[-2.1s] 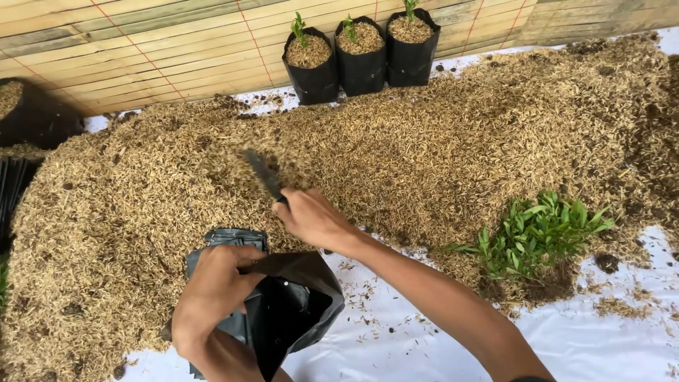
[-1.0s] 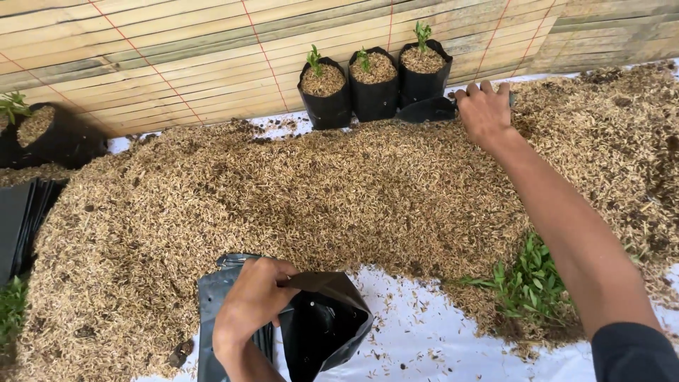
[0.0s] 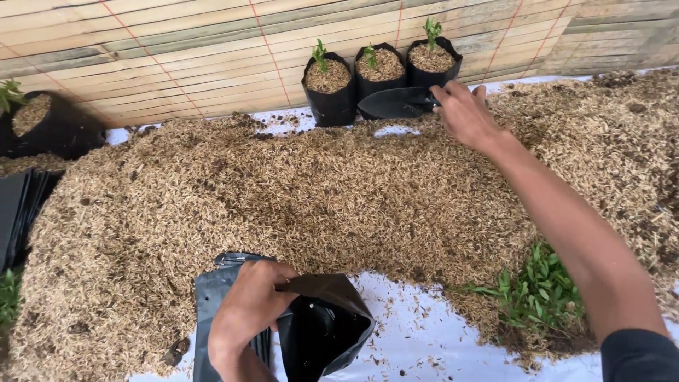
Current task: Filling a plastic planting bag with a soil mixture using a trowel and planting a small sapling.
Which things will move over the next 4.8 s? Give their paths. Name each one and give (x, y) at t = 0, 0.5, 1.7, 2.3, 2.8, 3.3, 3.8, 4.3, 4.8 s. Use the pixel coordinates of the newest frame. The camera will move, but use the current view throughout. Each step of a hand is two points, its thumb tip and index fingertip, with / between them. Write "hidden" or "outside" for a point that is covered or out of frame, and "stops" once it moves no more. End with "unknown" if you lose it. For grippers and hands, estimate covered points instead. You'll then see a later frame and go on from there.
dark garden trowel: (412, 102) (376, 124) (338, 127) (383, 131) (442, 189) (483, 224) (450, 362) (441, 354) (441, 354)
open black plastic planting bag: (321, 323) (325, 319) (326, 315) (325, 320) (338, 330) (342, 332) (326, 349) (335, 356) (344, 354)
small green sapling: (483, 290) (483, 290) (483, 290) (483, 290) (483, 290) (483, 290) (483, 290) (491, 298) (533, 295)
left hand: (294, 298)/(302, 287) (295, 295)/(307, 283) (292, 293)/(304, 282) (293, 295)/(307, 288) (309, 295)/(316, 294) (339, 301)/(347, 262) (294, 300)/(298, 287) (309, 307)/(319, 286) (312, 309)/(325, 287)
right hand: (453, 109)/(437, 88) (402, 131)/(393, 126) (356, 133)/(357, 131) (390, 141)/(385, 120) (486, 178)/(455, 159) (529, 232)/(523, 196) outside/(470, 359) (487, 327)/(463, 292) (557, 333)/(549, 313)

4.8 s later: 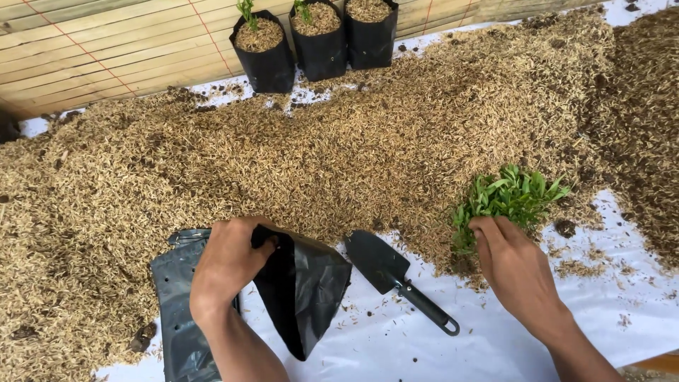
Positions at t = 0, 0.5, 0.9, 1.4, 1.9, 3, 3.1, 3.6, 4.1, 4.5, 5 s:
dark garden trowel: (393, 276) (400, 271) (384, 228) (384, 218) (411, 199) (446, 282) (441, 284) (405, 273) (363, 208) (389, 205) (421, 192)
open black plastic planting bag: (301, 286) (305, 276) (306, 278) (330, 257) (341, 250) (323, 248) (331, 246) (310, 229) (328, 247) (336, 250) (339, 243)
left hand: (265, 251)/(276, 230) (278, 242)/(282, 229) (273, 255)/(277, 252) (302, 240)/(300, 234) (308, 221)/(306, 208) (318, 236)/(307, 228) (358, 306)/(346, 261) (289, 246)/(285, 226) (308, 254)/(313, 241) (319, 250)/(330, 232) (319, 219)/(318, 213)
right hand: (483, 237)/(476, 221) (427, 311)/(410, 276) (405, 251)/(382, 233) (394, 224)/(384, 212) (447, 205)/(426, 189) (493, 307)/(465, 281) (489, 314)/(460, 284) (441, 301)/(417, 273) (371, 220)/(352, 200) (400, 216)/(391, 205) (452, 202)/(433, 182)

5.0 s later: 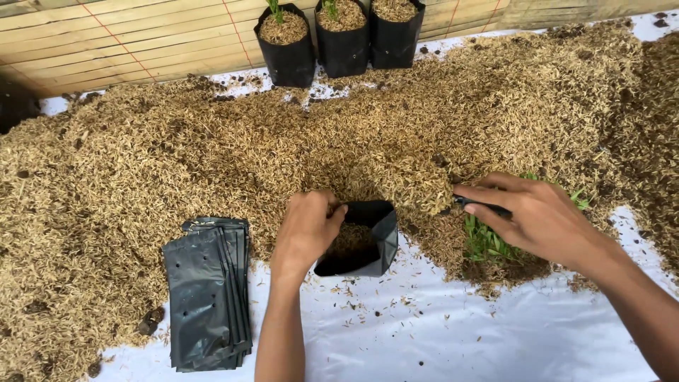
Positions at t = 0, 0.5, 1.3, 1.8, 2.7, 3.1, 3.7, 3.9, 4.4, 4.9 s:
dark garden trowel: (443, 195) (398, 220) (463, 282) (423, 236) (446, 211) (420, 234) (372, 189) (405, 141) (392, 223) (384, 236)
open black plastic planting bag: (356, 240) (362, 235) (350, 222) (358, 229) (357, 237) (358, 243) (349, 246) (354, 242) (350, 252) (356, 256)
left hand: (338, 214)/(336, 208) (336, 203)/(337, 202) (383, 249)/(394, 238) (331, 243)/(336, 235) (321, 229)/(329, 214) (327, 224)/(332, 205) (319, 206)/(325, 195) (334, 211)/(333, 211) stops
right hand: (475, 207)/(456, 186) (447, 221)/(439, 231) (499, 314)/(482, 285) (445, 265)/(432, 232) (466, 224)/(457, 203) (462, 239)/(437, 225) (423, 212)/(408, 178) (404, 197)/(392, 170) (368, 225)/(365, 216) (379, 238)/(365, 228)

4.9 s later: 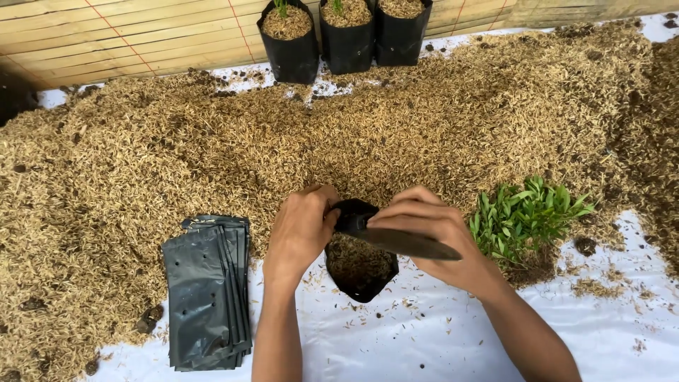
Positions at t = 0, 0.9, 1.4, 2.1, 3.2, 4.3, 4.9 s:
dark garden trowel: (390, 238) (398, 226) (393, 223) (372, 255) (399, 268) (381, 242) (456, 191)
open black plastic planting bag: (361, 257) (363, 251) (367, 251) (355, 250) (361, 253) (354, 247) (344, 255)
left hand: (336, 213)/(340, 208) (357, 200)/(360, 198) (374, 198)/(376, 196) (311, 236)/(314, 219) (362, 211)/(369, 204) (318, 230)/(325, 212) (282, 237)/(297, 215)
right hand: (386, 239)/(371, 230) (405, 235)/(393, 225) (404, 228)/(392, 221) (382, 252)/(362, 247) (403, 282)/(389, 252) (390, 243)/(371, 233) (444, 199)/(444, 187)

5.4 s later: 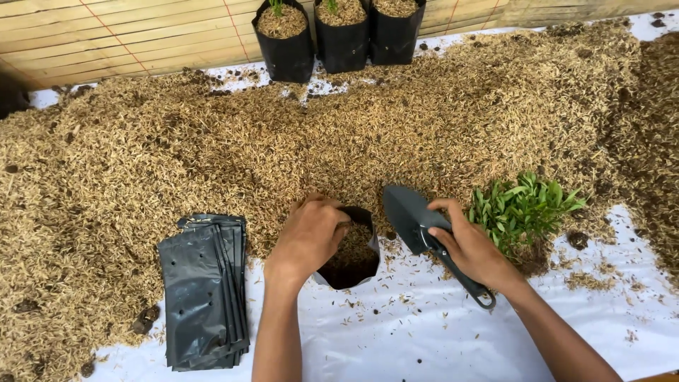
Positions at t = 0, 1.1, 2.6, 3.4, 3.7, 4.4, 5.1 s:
dark garden trowel: (426, 233) (375, 203) (448, 231) (403, 197) (413, 203) (374, 202) (337, 201)
open black plastic planting bag: (347, 249) (337, 252) (333, 248) (335, 247) (334, 246) (329, 245) (331, 252)
left hand: (342, 232)/(350, 225) (317, 230)/(328, 216) (313, 215)/(329, 201) (308, 217)/(314, 205) (305, 217)/(307, 204) (294, 216)/(297, 205) (292, 216)/(299, 206)
right hand: (436, 229)/(432, 207) (391, 217)/(372, 199) (499, 265)/(465, 226) (414, 211)/(399, 192) (428, 219)/(417, 201) (436, 218)/(401, 187) (321, 223)/(315, 215)

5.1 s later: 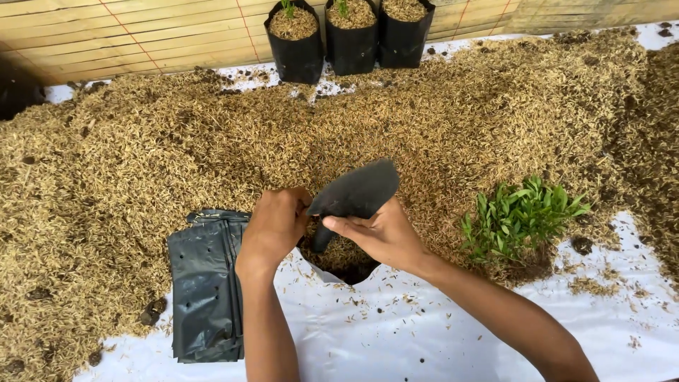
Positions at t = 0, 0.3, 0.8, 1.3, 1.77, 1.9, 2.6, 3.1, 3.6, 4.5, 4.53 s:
dark garden trowel: (348, 199) (358, 198) (360, 216) (378, 217) (377, 235) (377, 245) (359, 258) (348, 231) (366, 226) (451, 280) (453, 284)
left hand: (302, 214)/(309, 205) (309, 211)/(315, 203) (317, 207)/(324, 201) (321, 202)/(329, 197) (333, 211)/(343, 202) (320, 213)/(328, 209) (309, 214)/(317, 204) (315, 207)/(323, 206) (311, 205)/(317, 203) (286, 224)/(297, 213) (287, 223)/(298, 212)
right hand: (331, 221)/(326, 213) (362, 216)/(354, 212) (364, 215)/(356, 210) (380, 222)/(371, 215) (382, 241)/(376, 238) (375, 245)/(366, 236) (362, 258)/(355, 256) (351, 234)/(346, 228) (358, 225)/(350, 219) (485, 320)/(457, 282) (488, 320)/(460, 285)

